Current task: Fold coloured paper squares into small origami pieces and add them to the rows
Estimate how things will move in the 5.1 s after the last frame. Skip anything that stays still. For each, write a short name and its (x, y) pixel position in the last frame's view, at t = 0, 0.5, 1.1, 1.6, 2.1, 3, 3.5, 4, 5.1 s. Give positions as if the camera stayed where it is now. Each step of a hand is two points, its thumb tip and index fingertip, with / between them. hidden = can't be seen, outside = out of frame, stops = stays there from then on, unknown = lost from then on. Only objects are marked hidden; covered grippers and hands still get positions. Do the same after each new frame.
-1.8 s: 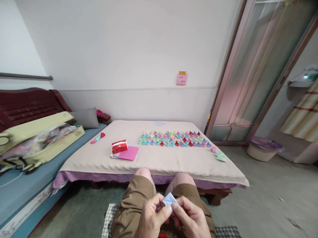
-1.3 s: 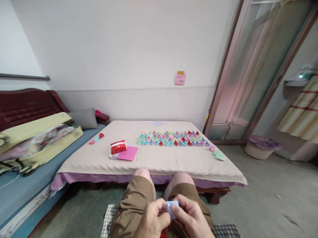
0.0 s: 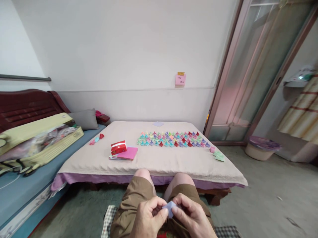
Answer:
light blue origami paper: (170, 209) (168, 211) (171, 216) (171, 217) (166, 219) (170, 221) (169, 213) (171, 213) (169, 219)
left hand: (167, 210)/(169, 215) (169, 211)/(169, 209) (166, 211)/(170, 217) (167, 211)/(170, 219) (170, 220)/(165, 215) (168, 215)/(167, 221) (173, 220)/(168, 202) (173, 216)/(172, 213) (167, 204)/(163, 219)
right hand: (171, 205)/(173, 213) (170, 208)/(172, 210) (176, 215)/(177, 223) (178, 219)/(174, 220) (173, 222)/(169, 226) (176, 226)/(172, 228) (178, 224)/(169, 224) (174, 216)/(173, 222) (171, 216)/(178, 228)

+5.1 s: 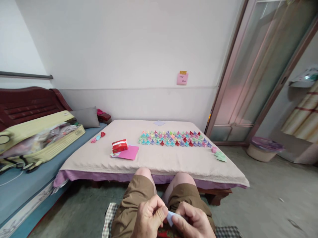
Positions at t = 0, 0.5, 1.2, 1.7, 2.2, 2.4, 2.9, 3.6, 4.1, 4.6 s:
light blue origami paper: (170, 218) (170, 214) (167, 208) (173, 207) (167, 208) (168, 208) (169, 210) (169, 208) stops
left hand: (168, 203)/(165, 218) (168, 200)/(164, 214) (166, 198)/(167, 206) (168, 205)/(167, 194) (168, 209)/(169, 206) (166, 207)/(170, 208) (168, 204)/(171, 210) (165, 202)/(169, 208) stops
right hand: (173, 215)/(180, 227) (173, 208)/(180, 222) (172, 205)/(171, 212) (175, 202)/(179, 207) (172, 206)/(168, 208) (172, 208)/(171, 213) (172, 207)/(169, 207) (175, 208)/(175, 215) (179, 204)/(182, 215) (176, 204)/(175, 209)

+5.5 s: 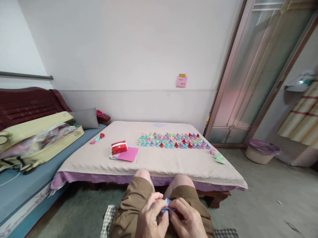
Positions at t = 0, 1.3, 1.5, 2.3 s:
left hand: (161, 209)/(168, 207) (161, 206)/(162, 202) (163, 208)/(164, 199) (158, 205)/(160, 199)

